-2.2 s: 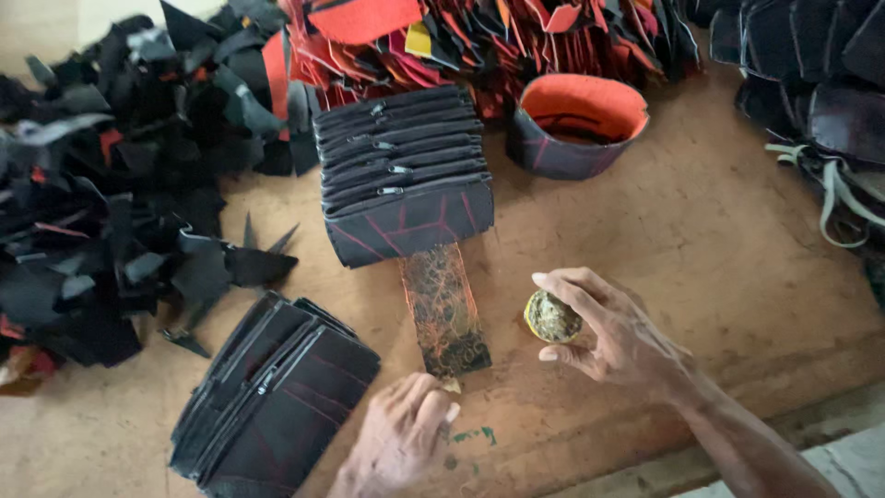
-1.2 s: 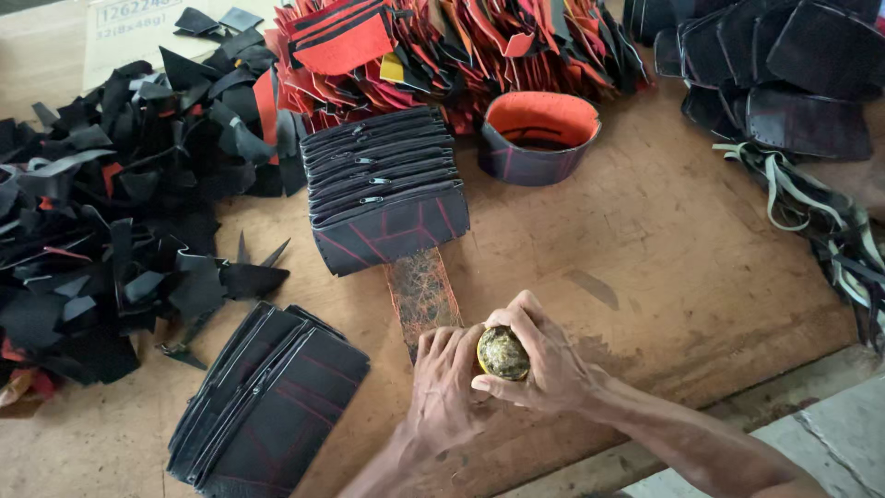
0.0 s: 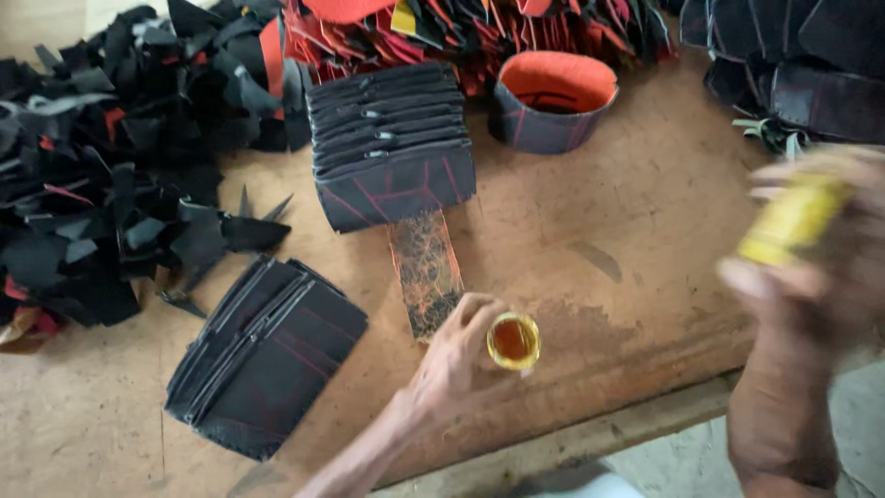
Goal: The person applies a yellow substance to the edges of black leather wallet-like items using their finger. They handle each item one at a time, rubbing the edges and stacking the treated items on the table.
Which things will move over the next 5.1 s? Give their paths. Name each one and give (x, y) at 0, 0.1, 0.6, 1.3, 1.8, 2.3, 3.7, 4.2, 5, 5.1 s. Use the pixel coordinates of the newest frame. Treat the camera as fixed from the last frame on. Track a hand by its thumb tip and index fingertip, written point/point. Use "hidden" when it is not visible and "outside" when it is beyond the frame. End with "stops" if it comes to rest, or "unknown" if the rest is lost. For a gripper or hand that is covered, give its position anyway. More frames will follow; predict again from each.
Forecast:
small jar of yellow glue: (512, 343) (513, 327) (507, 284) stops
crusty yellow jar lid: (794, 221) (626, 227) (567, 256) stops
black leather wallet with red stitching: (285, 367) (285, 367) (285, 367) (314, 375) (281, 370) (309, 370) (350, 349) (385, 345) stops
fanned stack of black leather wallets: (260, 356) (260, 356) (260, 356) (283, 372) (248, 368) (270, 365) (251, 357) stops
left hand: (521, 377)/(510, 311) (525, 361)/(508, 296) (467, 356)/(430, 256) (341, 362)/(272, 300) (314, 338)/(271, 275) (328, 328)/(306, 284) (343, 317)/(329, 291) (392, 325)/(385, 300) (394, 317)/(387, 296) (394, 318)/(383, 295)
right hand: (740, 274)/(802, 178) (614, 258)/(647, 196) (577, 293)/(611, 206) (516, 316)/(528, 225) (509, 321)/(518, 230) (519, 330)/(519, 236) (555, 333)/(543, 292) (465, 387)/(443, 283) (478, 292)/(425, 278) (489, 271)/(443, 256)

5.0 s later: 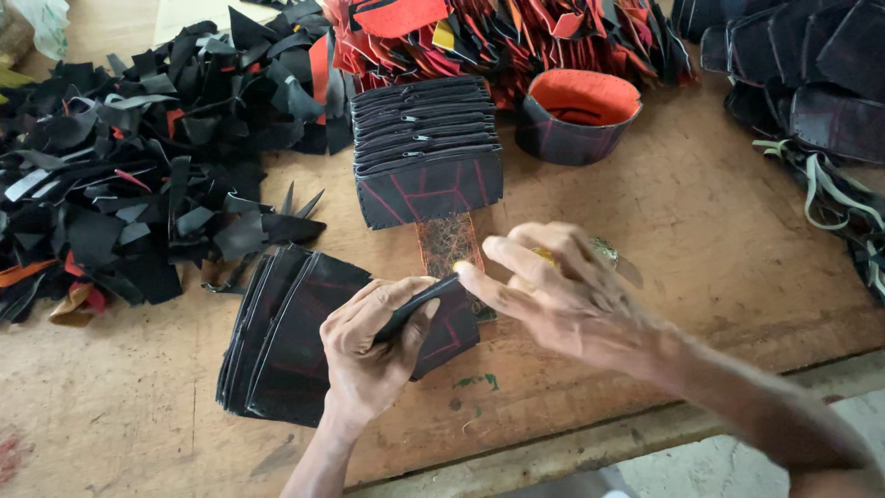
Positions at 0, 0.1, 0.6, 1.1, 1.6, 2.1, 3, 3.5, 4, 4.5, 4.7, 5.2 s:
black leather wallet with red stitching: (426, 322) (427, 321) (435, 327) (443, 324) (448, 327) (430, 316) (423, 339) (428, 345) (435, 348) (436, 355) (430, 356) (418, 336)
left hand: (432, 302)/(427, 280) (432, 302)/(424, 278) (439, 309)/(423, 293) (438, 304)/(423, 295) (447, 324)/(419, 305) (434, 319)/(402, 302) (432, 309)/(443, 275) (438, 313)/(459, 295) (444, 326)/(464, 300) (448, 341)/(466, 308) (443, 343)/(462, 313) (416, 319)/(434, 290)
right hand: (510, 284)/(465, 263) (522, 264)/(483, 243) (491, 397)/(469, 270) (586, 394)/(478, 283) (518, 410)/(476, 273) (544, 407)/(493, 288) (559, 319)/(536, 273) (573, 316)/(554, 272) (558, 363)/(555, 276) (498, 362)/(467, 283) (500, 392)/(473, 341) (539, 347)/(520, 295)

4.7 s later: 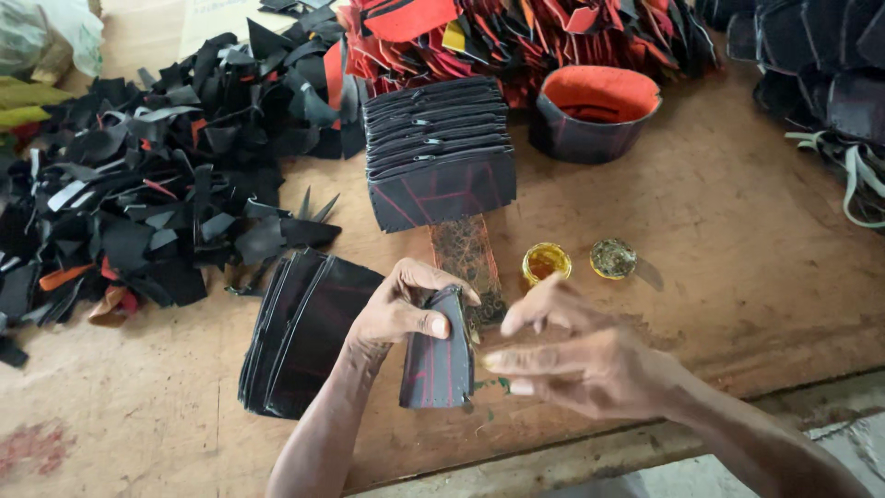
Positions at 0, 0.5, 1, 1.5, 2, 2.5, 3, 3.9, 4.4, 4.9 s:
black leather wallet with red stitching: (437, 350) (425, 330) (436, 325) (433, 321) (426, 318) (431, 320) (437, 339) (428, 342) (427, 341) (424, 335)
left hand: (449, 337)/(469, 307) (422, 313)/(441, 284) (442, 309)/(458, 284) (440, 300)/(460, 272) (431, 292)/(452, 269) (436, 292)/(455, 268) (455, 320)/(471, 286) (471, 320)/(481, 294) (467, 318)/(479, 292) (461, 310)/(470, 283)
right hand: (506, 386)/(476, 337) (547, 341)/(526, 289) (568, 309)/(537, 272) (577, 303)/(574, 232) (501, 363)/(468, 320) (495, 389)/(459, 373) (514, 333)/(479, 300) (556, 286)/(498, 291) (544, 289)/(493, 293) (537, 316)/(485, 313)

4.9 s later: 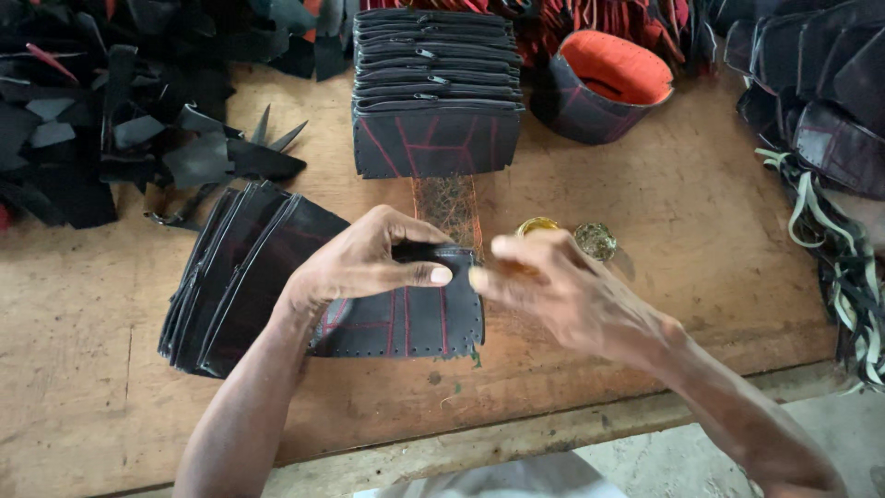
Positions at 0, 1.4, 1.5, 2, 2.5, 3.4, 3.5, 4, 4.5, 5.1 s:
black leather wallet with red stitching: (401, 304) (473, 274) (479, 273) (444, 255) (449, 255) (437, 247) (437, 247) (431, 242) (422, 237) (418, 237)
left hand: (450, 283)/(458, 254) (448, 288)/(470, 248) (453, 294)/(479, 246) (468, 297)/(505, 249) (470, 300)/(503, 252) (461, 291)/(492, 240) (459, 291)/(489, 240) (460, 295)/(482, 232) (451, 285)/(476, 227) (446, 279)/(474, 226)
right hand: (521, 300)/(476, 289) (566, 299)/(549, 256) (560, 297)/(543, 257) (601, 284)/(624, 238) (555, 338)/(549, 251) (547, 327)/(511, 291) (550, 314)/(518, 283) (550, 310)/(513, 285) (522, 330)/(501, 298) (519, 326)/(499, 280)

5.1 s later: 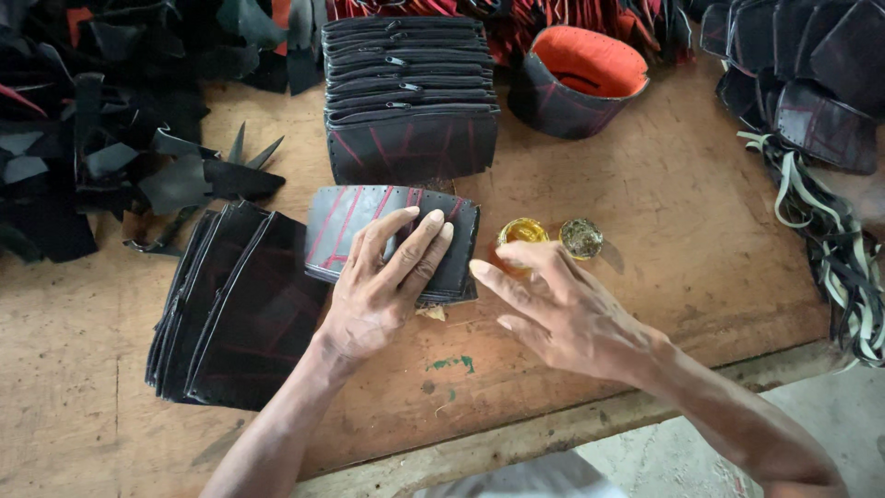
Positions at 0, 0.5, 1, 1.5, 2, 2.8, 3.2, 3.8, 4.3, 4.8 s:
black leather wallet with red stitching: (391, 243) (394, 246) (392, 279) (422, 320) (413, 333) (409, 336) (408, 337) (405, 330) (406, 319) (403, 327)
left hand: (424, 283)/(446, 229) (428, 286)/(445, 228) (374, 257)/(364, 224) (407, 278)/(420, 258) (413, 290)/(431, 270) (416, 296)/(446, 267) (414, 292)/(438, 270) (406, 284)/(426, 270) (405, 282)/(419, 263) (403, 286)/(421, 264)
right hand: (502, 323)/(475, 280) (499, 322)/(468, 296) (557, 307)/(541, 244) (546, 290)/(521, 255) (521, 270)/(527, 224) (485, 375)/(463, 231) (474, 361)/(437, 285) (460, 333)/(432, 249) (449, 364)/(394, 349) (476, 278)/(474, 172)

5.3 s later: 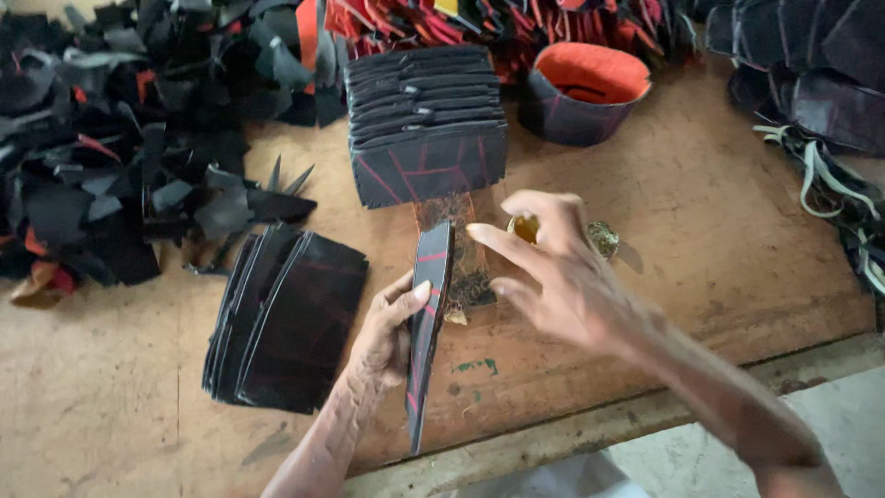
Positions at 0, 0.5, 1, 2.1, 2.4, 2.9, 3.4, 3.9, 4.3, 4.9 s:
black leather wallet with red stitching: (429, 329) (435, 310) (438, 293) (404, 269) (407, 269) (419, 274) (433, 288) (463, 307) stops
left hand: (426, 289)/(442, 268) (420, 289)/(434, 259) (433, 302)/(436, 248) (406, 277)/(409, 240) (407, 278)/(409, 237) (418, 289)/(421, 241) (431, 299)/(433, 242) (460, 307)/(444, 236) (469, 313)/(450, 232) (467, 311)/(444, 229)
right hand: (497, 296)/(474, 231) (560, 284)/(530, 238) (576, 289)/(553, 240) (469, 361)/(426, 335) (475, 378)/(432, 366) (467, 352)/(426, 351) (504, 305)/(458, 280) (562, 250)/(529, 221) (586, 238)/(544, 221) (581, 286)/(517, 291)

